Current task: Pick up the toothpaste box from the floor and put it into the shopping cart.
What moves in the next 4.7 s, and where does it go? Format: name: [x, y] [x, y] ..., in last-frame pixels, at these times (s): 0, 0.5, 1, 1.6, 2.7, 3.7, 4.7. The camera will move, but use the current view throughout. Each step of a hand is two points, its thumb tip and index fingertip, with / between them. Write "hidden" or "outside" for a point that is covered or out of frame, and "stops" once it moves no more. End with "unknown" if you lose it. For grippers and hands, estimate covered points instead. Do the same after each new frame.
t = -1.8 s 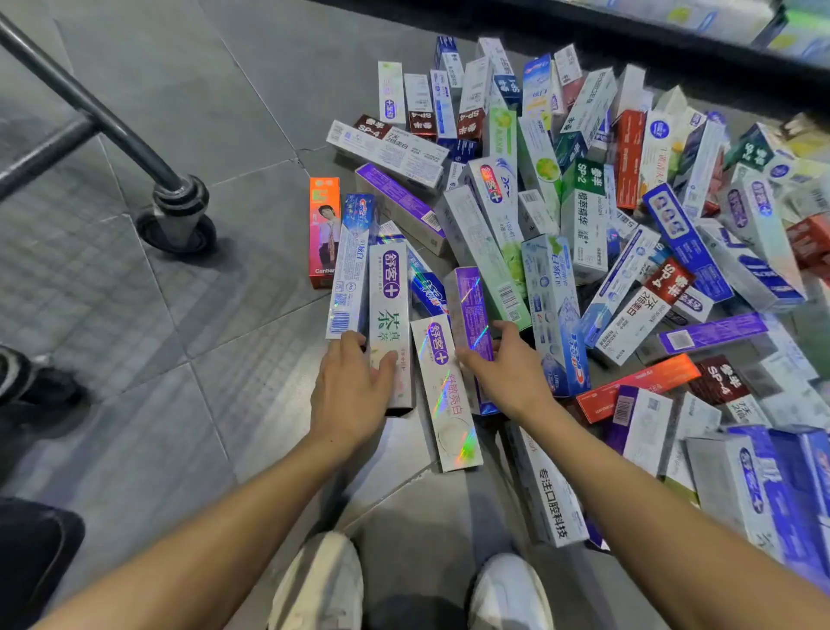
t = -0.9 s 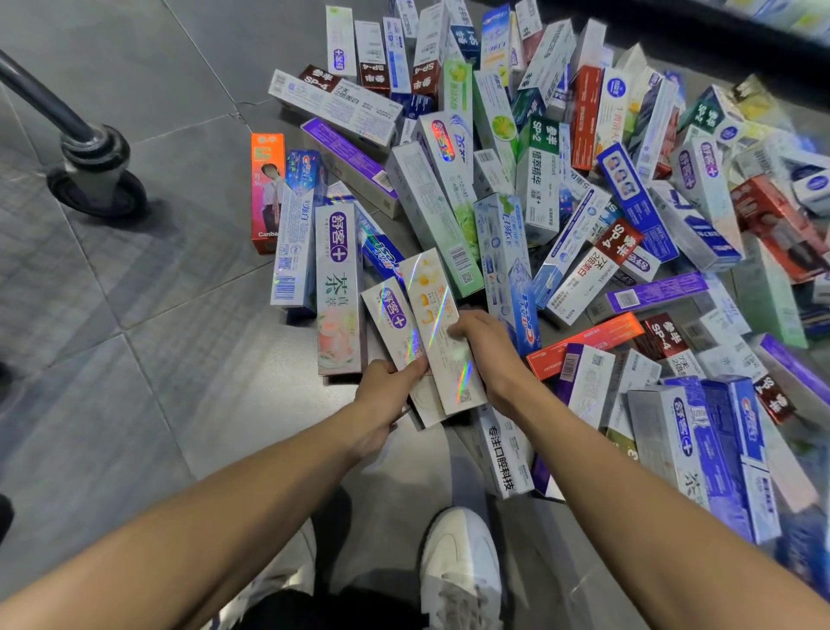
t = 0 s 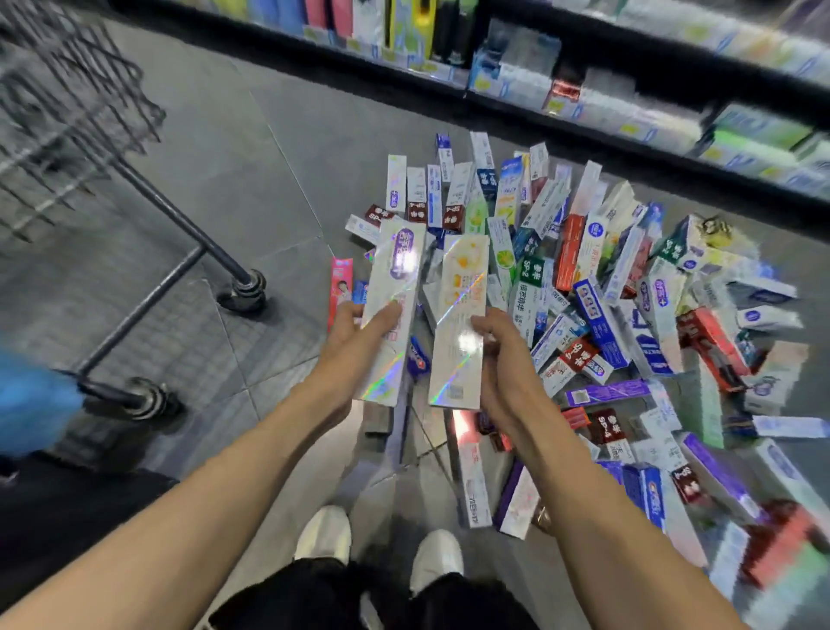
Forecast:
silver Saky toothpaste box with green spot: [390, 312] hidden hidden hidden outside outside outside
silver and purple Saky toothpaste box with orange spot: [460, 321] hidden hidden hidden outside outside outside

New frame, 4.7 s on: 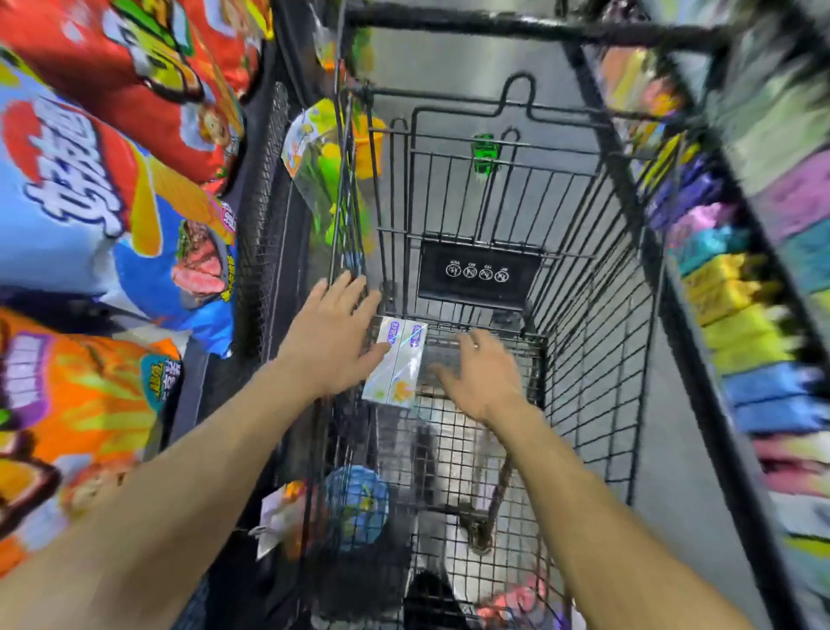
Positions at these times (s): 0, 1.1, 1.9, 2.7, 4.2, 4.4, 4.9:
left hand: [387, 342]/[372, 287] outside outside outside outside outside outside

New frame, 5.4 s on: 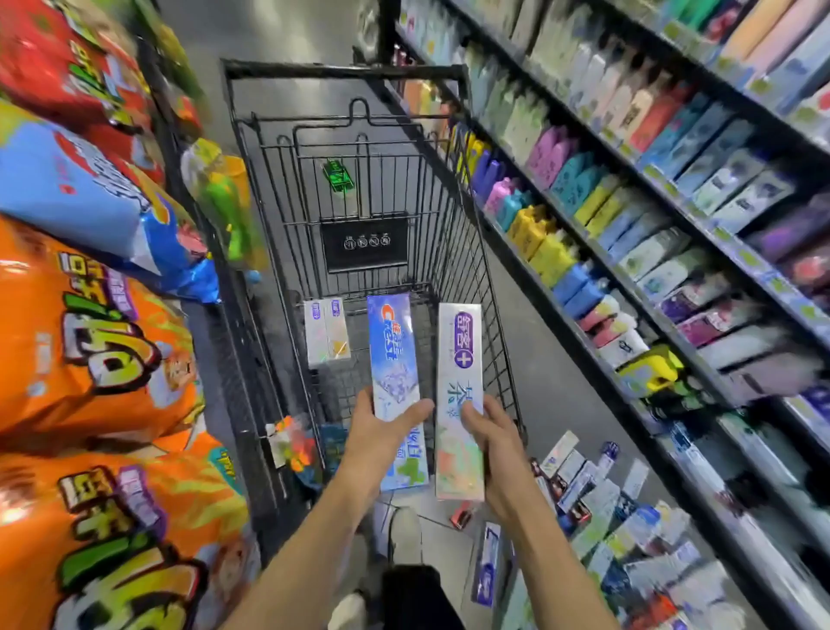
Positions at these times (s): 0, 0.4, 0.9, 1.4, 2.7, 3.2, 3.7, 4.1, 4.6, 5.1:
light blue Crest toothpaste box: [397, 390] [377, 336] [363, 318] [361, 321] [356, 334] [355, 327] stops
silver Saky tea toothpaste box: [459, 401] [426, 324] [402, 318] [388, 321] [377, 328] [376, 321] stops
left hand: [433, 405]/[399, 387] [404, 333]/[357, 330] [382, 324]/[367, 323] [373, 327]/[349, 331] [349, 324]/[316, 321] [365, 318]/[344, 297] [444, 299]/[428, 269] [613, 405]/[601, 358] [633, 569]/[625, 517] [491, 561]/[493, 528]
right hand: [459, 413]/[456, 399] [427, 328]/[425, 321] [402, 320]/[403, 319] [390, 325]/[389, 325] [377, 327]/[377, 324] [384, 315]/[389, 310] [487, 302]/[505, 288] [691, 454]/[720, 429] outside [506, 604]/[526, 593]

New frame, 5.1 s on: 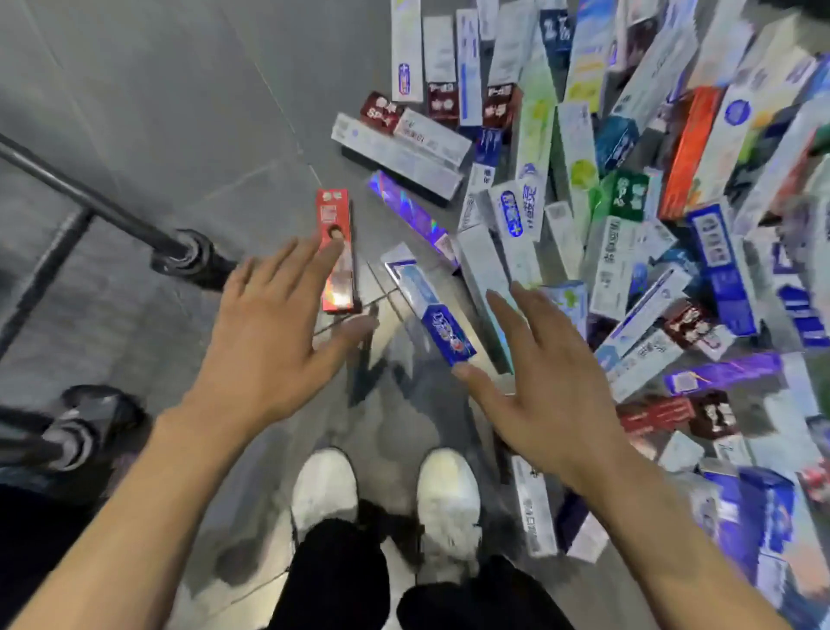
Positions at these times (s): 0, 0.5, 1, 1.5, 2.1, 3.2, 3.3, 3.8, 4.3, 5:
red-orange toothpaste box with portrait: [336, 251] [336, 251] [336, 251] [338, 249] [329, 264] hidden hidden hidden hidden outside
dark blue and white toothpaste box: [429, 309] [429, 309] [410, 294] [402, 292] [393, 282] hidden hidden hidden hidden hidden
left hand: [366, 316]/[332, 248] [355, 325]/[328, 275] [343, 311]/[312, 270] [353, 259]/[324, 256] [348, 273]/[319, 272] unknown
right hand: [461, 361]/[492, 294] [402, 333]/[425, 291] [408, 314]/[434, 289] [392, 292]/[419, 287] [376, 280]/[402, 263] unknown

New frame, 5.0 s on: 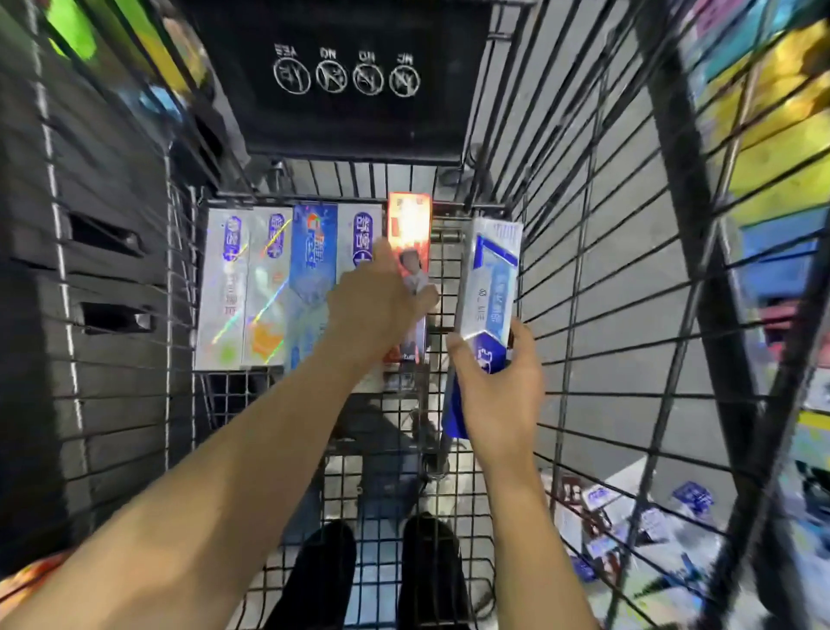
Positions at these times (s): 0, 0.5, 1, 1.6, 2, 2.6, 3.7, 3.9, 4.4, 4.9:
dark blue and white toothpaste box: [482, 325] [483, 326] [483, 322] [457, 298] [439, 291] [437, 298] hidden hidden hidden hidden
left hand: [427, 281]/[386, 255] [424, 287]/[367, 264] [405, 302]/[369, 248] [400, 300]/[367, 243] [399, 300]/[368, 244] [385, 297]/[358, 228] unknown
right hand: [452, 337]/[486, 309] [452, 335]/[488, 306] [453, 332]/[489, 312] [435, 302]/[460, 293] [427, 294]/[446, 283] [451, 305]/[479, 281] unknown

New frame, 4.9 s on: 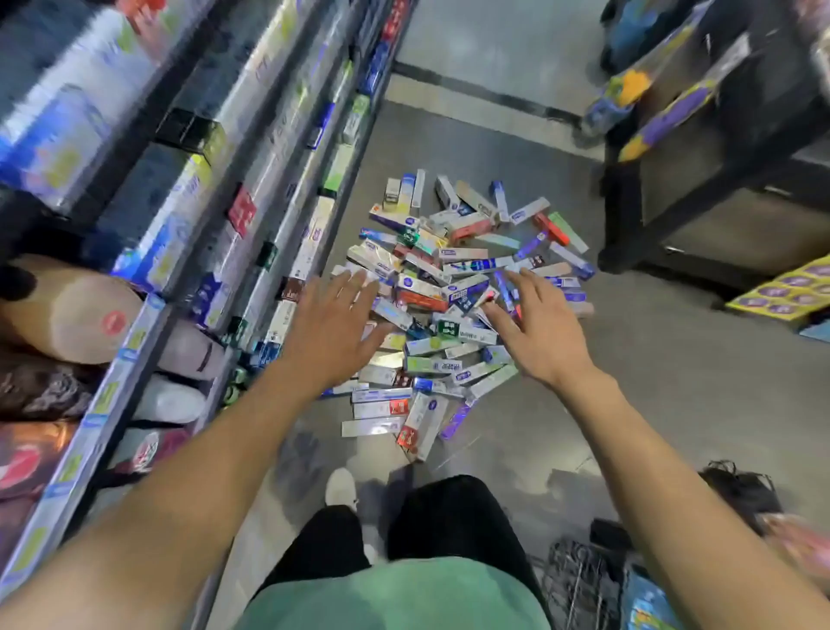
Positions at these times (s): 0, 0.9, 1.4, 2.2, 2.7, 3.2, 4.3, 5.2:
white and dark red SP-4 toothpaste box: [414, 422] [414, 422] [414, 422] [414, 422] [415, 418] [423, 422] [591, 522] outside
white toothpaste box with round blue logo and orange print: [431, 429] [431, 429] [429, 427] [439, 428] [461, 444] [457, 445] [633, 577] outside
left hand: [387, 319]/[368, 281] [404, 435]/[399, 415] [404, 427]/[403, 407] [411, 431]/[410, 411] [429, 424]/[414, 403] [432, 430]/[425, 417] [643, 541]/[631, 497] outside
right hand: [489, 301]/[512, 274] [441, 442]/[457, 431] [425, 436]/[437, 430] [434, 434]/[444, 427] [457, 450]/[466, 443] [453, 450]/[462, 444] [629, 586]/[639, 565] outside

